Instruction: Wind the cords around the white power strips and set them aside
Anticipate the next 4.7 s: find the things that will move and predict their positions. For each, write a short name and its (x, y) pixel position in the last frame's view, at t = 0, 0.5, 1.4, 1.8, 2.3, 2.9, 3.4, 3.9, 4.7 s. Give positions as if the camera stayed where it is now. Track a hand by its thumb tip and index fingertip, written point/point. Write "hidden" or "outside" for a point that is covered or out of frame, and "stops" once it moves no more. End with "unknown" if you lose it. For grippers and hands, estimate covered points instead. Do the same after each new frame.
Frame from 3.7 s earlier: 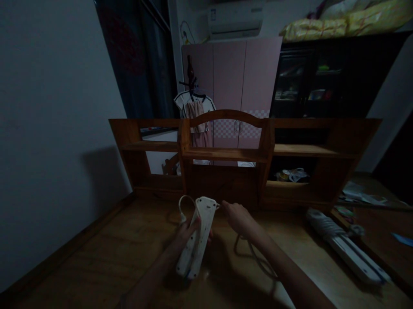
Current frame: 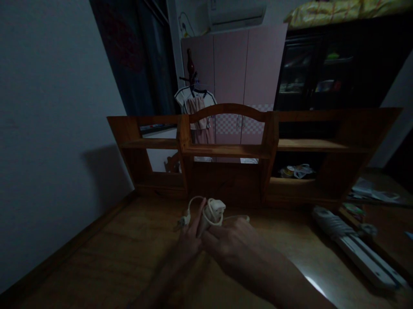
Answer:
white power strip with cord: (206, 223) (219, 245) (202, 226) (202, 232) (197, 228) (176, 217) (182, 219) (197, 235) (200, 237)
left hand: (211, 230)/(208, 210) (223, 256)/(228, 241) (209, 218)/(197, 204) (206, 216)/(204, 209) (201, 214)/(202, 211) (183, 207)/(174, 201) (187, 207)/(181, 204) (203, 217)/(207, 226) (206, 218)/(212, 226)
right hand: (217, 239)/(209, 249) (224, 223)/(225, 224) (226, 209)/(220, 208) (225, 207)/(222, 208) (224, 206)/(225, 211) (253, 190)/(252, 194) (256, 180)/(255, 177) (262, 174)/(262, 174) (273, 179)/(263, 169)

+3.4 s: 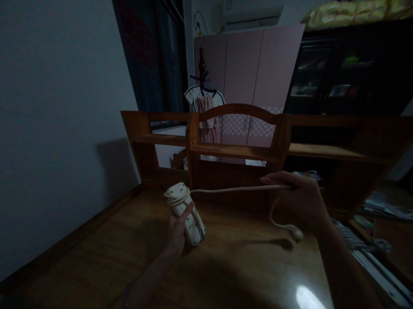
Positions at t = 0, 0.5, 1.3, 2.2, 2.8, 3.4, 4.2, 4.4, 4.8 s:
white power strip with cord: (188, 216) (202, 234) (203, 235) (206, 238) (209, 238) (209, 238) (209, 236) (209, 236) (201, 224)
left hand: (193, 204)/(187, 201) (208, 216)/(211, 225) (210, 217)/(216, 226) (215, 224)/(216, 223) (219, 232)/(220, 223) (222, 235)/(219, 217) (218, 231)/(219, 227) (218, 230)/(219, 225) (207, 214)/(209, 218)
right hand: (267, 184)/(265, 180) (273, 177)/(273, 177) (282, 184)/(272, 172) (217, 217)/(228, 216) (213, 216)/(229, 220) (215, 216)/(231, 221) (218, 213)/(234, 217) (218, 213)/(234, 218) (229, 209)/(234, 211)

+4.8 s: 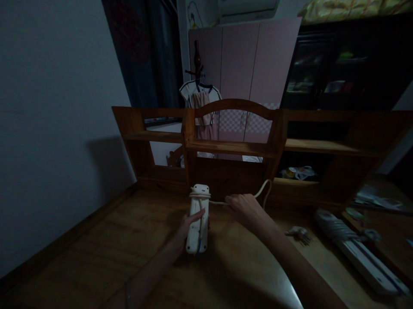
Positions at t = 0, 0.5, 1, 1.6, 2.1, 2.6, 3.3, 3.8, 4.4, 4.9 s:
white power strip with cord: (199, 221) (196, 218) (216, 273) (207, 232) (201, 221) (200, 219) (201, 224) (210, 226) (216, 242) (226, 259)
left hand: (204, 211)/(207, 214) (202, 208)/(201, 206) (220, 266)/(223, 255) (215, 226)/(219, 224) (207, 212)/(203, 204) (207, 212)/(208, 207) (208, 215)/(205, 212) (213, 234)/(216, 217) (213, 243)/(227, 233) (220, 252)/(231, 242)
right hand: (227, 205)/(231, 207) (229, 197)/(234, 200) (224, 225)/(222, 223) (225, 210)/(225, 215) (228, 207)/(228, 207) (232, 202)/(236, 208) (228, 212)/(227, 217) (222, 226)/(213, 221) (242, 236)/(240, 229) (236, 230)/(233, 226)

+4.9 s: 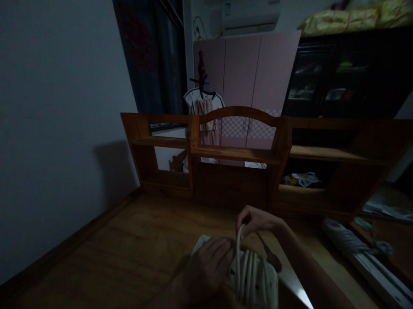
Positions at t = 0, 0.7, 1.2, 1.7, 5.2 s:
white power strip with cord: (232, 271) (215, 236) (210, 230) (208, 228) (226, 293)
left hand: (225, 263)/(238, 253) (214, 242)/(219, 220) (212, 235)/(214, 211) (209, 233)/(209, 210) (235, 276)/(241, 273)
right hand: (242, 240)/(238, 235) (232, 221)/(227, 224) (235, 219)/(232, 224) (243, 220)/(233, 216) (222, 215)/(228, 223)

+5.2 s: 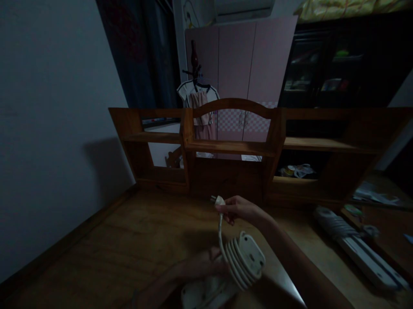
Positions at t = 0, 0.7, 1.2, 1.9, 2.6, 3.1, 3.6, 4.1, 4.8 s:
white power strip with cord: (221, 280) (207, 241) (209, 249) (211, 243) (222, 235) (217, 238) (213, 225) (205, 219) (204, 224)
left hand: (229, 263)/(236, 260) (206, 214)/(220, 224) unknown
right hand: (217, 207)/(223, 215) (214, 232)/(210, 192) (216, 235)/(206, 209) (214, 239)/(205, 211) (229, 223)/(222, 202) (224, 223)/(219, 204) (231, 186)/(224, 192) (216, 209)/(219, 211) (214, 211)/(221, 217)

